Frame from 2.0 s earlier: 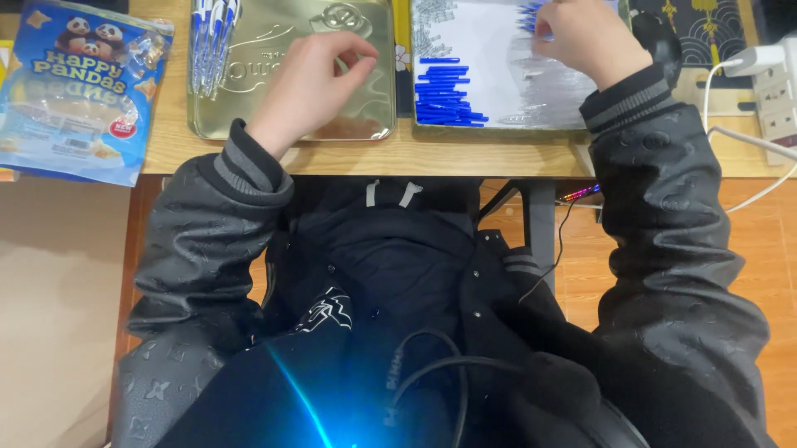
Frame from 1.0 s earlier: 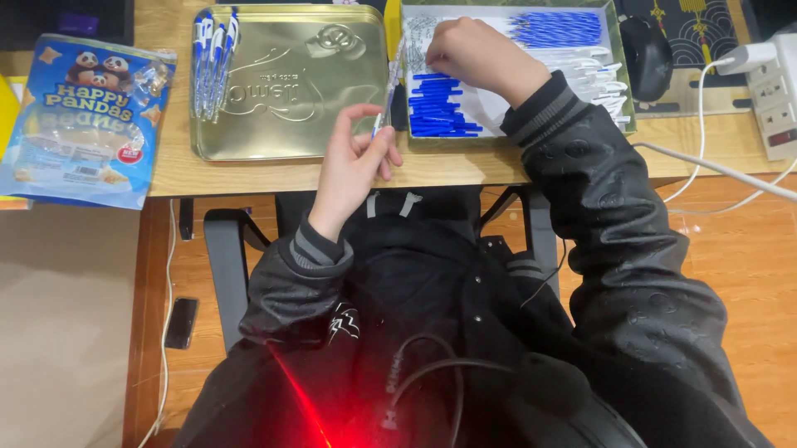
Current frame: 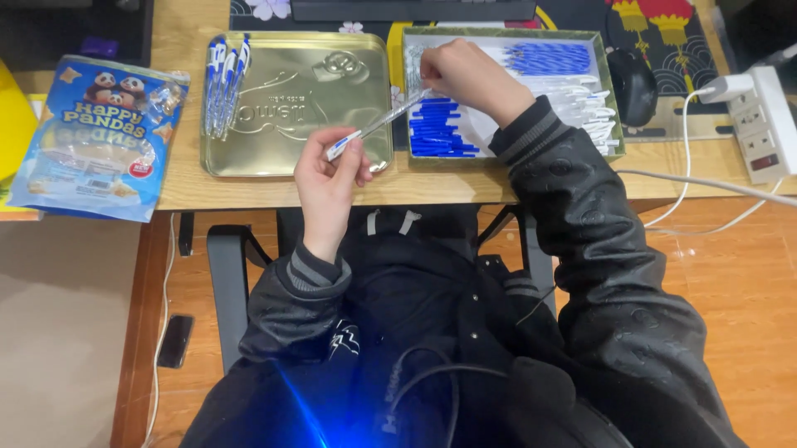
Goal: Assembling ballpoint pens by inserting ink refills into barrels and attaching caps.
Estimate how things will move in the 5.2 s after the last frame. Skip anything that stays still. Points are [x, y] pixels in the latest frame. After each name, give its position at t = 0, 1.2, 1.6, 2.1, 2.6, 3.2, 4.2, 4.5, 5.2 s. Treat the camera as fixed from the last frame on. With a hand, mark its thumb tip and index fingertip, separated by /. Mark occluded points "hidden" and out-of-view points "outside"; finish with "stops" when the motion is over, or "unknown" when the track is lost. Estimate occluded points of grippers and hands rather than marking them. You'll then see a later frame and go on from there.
clear pen barrel with white clip: [377, 123] [421, 136] [409, 130] [398, 126] [386, 146] [386, 160] [380, 160] [378, 164] [379, 153]
thin blue ink refill: hidden hidden hidden hidden [511, 55] [453, 95] hidden hidden hidden
left hand: [358, 142]/[355, 135] [422, 147]/[426, 113] [409, 146]/[415, 106] [404, 134]/[413, 100] [398, 143]/[408, 127] [408, 150]/[412, 139] [404, 150]/[410, 139] [402, 152]/[408, 140] [402, 143]/[408, 130]
right hand: [431, 78]/[430, 83] [429, 120]/[429, 117] [462, 70]/[456, 79] unknown

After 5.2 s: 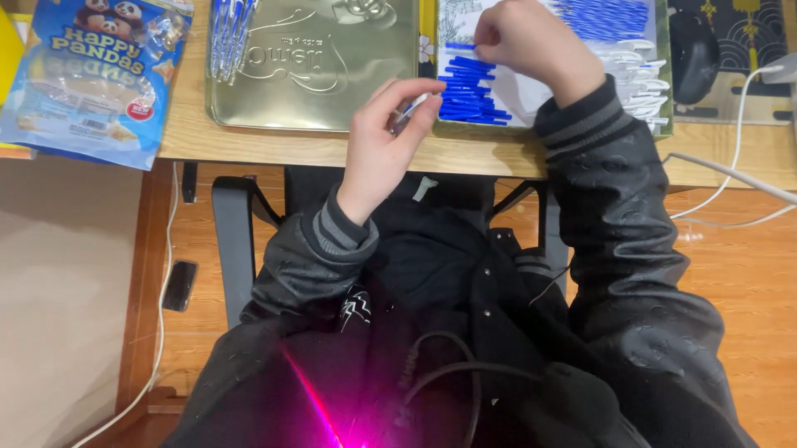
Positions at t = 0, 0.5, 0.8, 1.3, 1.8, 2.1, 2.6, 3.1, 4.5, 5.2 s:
clear pen barrel with white clip: [407, 113] [444, 98] [448, 98] [444, 101] [443, 99] [449, 104] [470, 100] hidden outside [251, 32]
short blue pen cap: [462, 46] [511, 74] [506, 80] [493, 71] [486, 73] [474, 87] [449, 103] hidden hidden hidden
left hand: [436, 103]/[443, 88] [461, 94]/[469, 77] [462, 93]/[473, 77] [461, 94]/[465, 76] [460, 95]/[462, 69] [464, 102]/[462, 88] [452, 106]/[456, 89] [478, 131]/[476, 108] [293, 8]/[290, 16] [385, 42]/[386, 48]
right hand: [481, 50]/[480, 49] [515, 72]/[517, 69] [506, 84]/[513, 72] [502, 65]/[496, 54] [483, 76]/[497, 43] [476, 89]/[472, 81] [491, 100]/[489, 90] [532, 109]/[570, 14] [586, 34]/[589, 41] [597, 30]/[590, 35]

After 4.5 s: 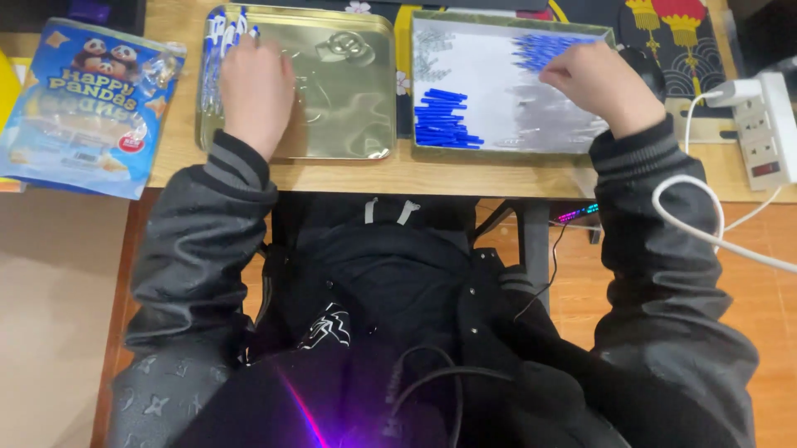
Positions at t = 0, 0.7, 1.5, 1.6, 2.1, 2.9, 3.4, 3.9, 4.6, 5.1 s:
clear pen barrel with white clip: [247, 37] [239, 78] stops
clear pen barrel with white clip: hidden hidden [422, 65] [377, 72] [322, 76] [421, 157] [400, 150] [401, 142] [383, 136] [392, 157]
thin blue ink refill: hidden hidden hidden hidden hidden hidden hidden hidden [552, 52] [469, 104]
left hand: [278, 55]/[275, 62] [362, 83]/[364, 88] [421, 88]/[421, 45] [384, 96]/[380, 54] [321, 102]/[305, 89] [421, 164]/[425, 146] [401, 154]/[401, 141] [414, 146]/[407, 129] [401, 141]/[397, 121] [421, 153]/[421, 136]
right hand: [542, 73]/[545, 79] [552, 69]/[547, 74] [436, 45]/[429, 55] [435, 59]/[431, 58] [454, 67]/[457, 75] [442, 153]/[448, 142] [421, 141]/[427, 132] [545, 52]/[559, 59] [562, 24]/[543, 29] [454, 108]/[447, 97]

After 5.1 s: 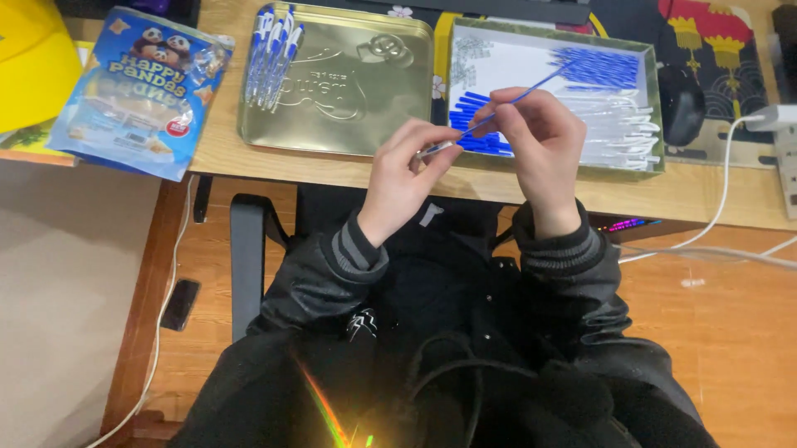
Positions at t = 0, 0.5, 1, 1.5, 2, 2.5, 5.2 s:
clear pen barrel with white clip: [431, 151] [426, 143] [427, 136] [441, 140] [440, 142] [447, 141] hidden
short blue pen cap: hidden hidden [492, 75] [498, 109] [481, 115] [472, 120] hidden
left hand: [459, 148]/[461, 132] [449, 137]/[450, 125] [446, 132]/[447, 116] [461, 137]/[461, 119] stops
right hand: [498, 105]/[491, 95] [493, 87]/[495, 89] [499, 85]/[501, 82] [483, 114]/[497, 104] [489, 107]/[490, 89] [479, 112]/[482, 108] [555, 96]/[556, 95]

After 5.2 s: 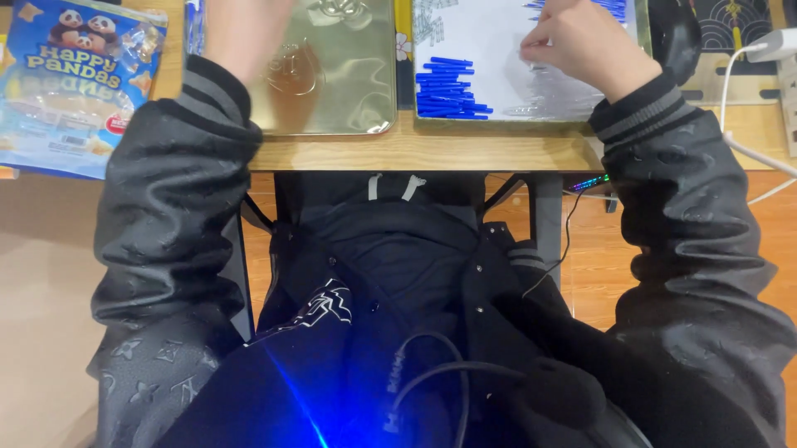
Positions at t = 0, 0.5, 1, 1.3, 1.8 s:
clear pen barrel with white clip: hidden hidden [322, 62] [318, 67] [362, 60]
right hand: [530, 50]/[531, 48] [516, 44]/[521, 42] [449, 29]/[454, 24] [450, 24]/[460, 33] [458, 19]/[459, 27]

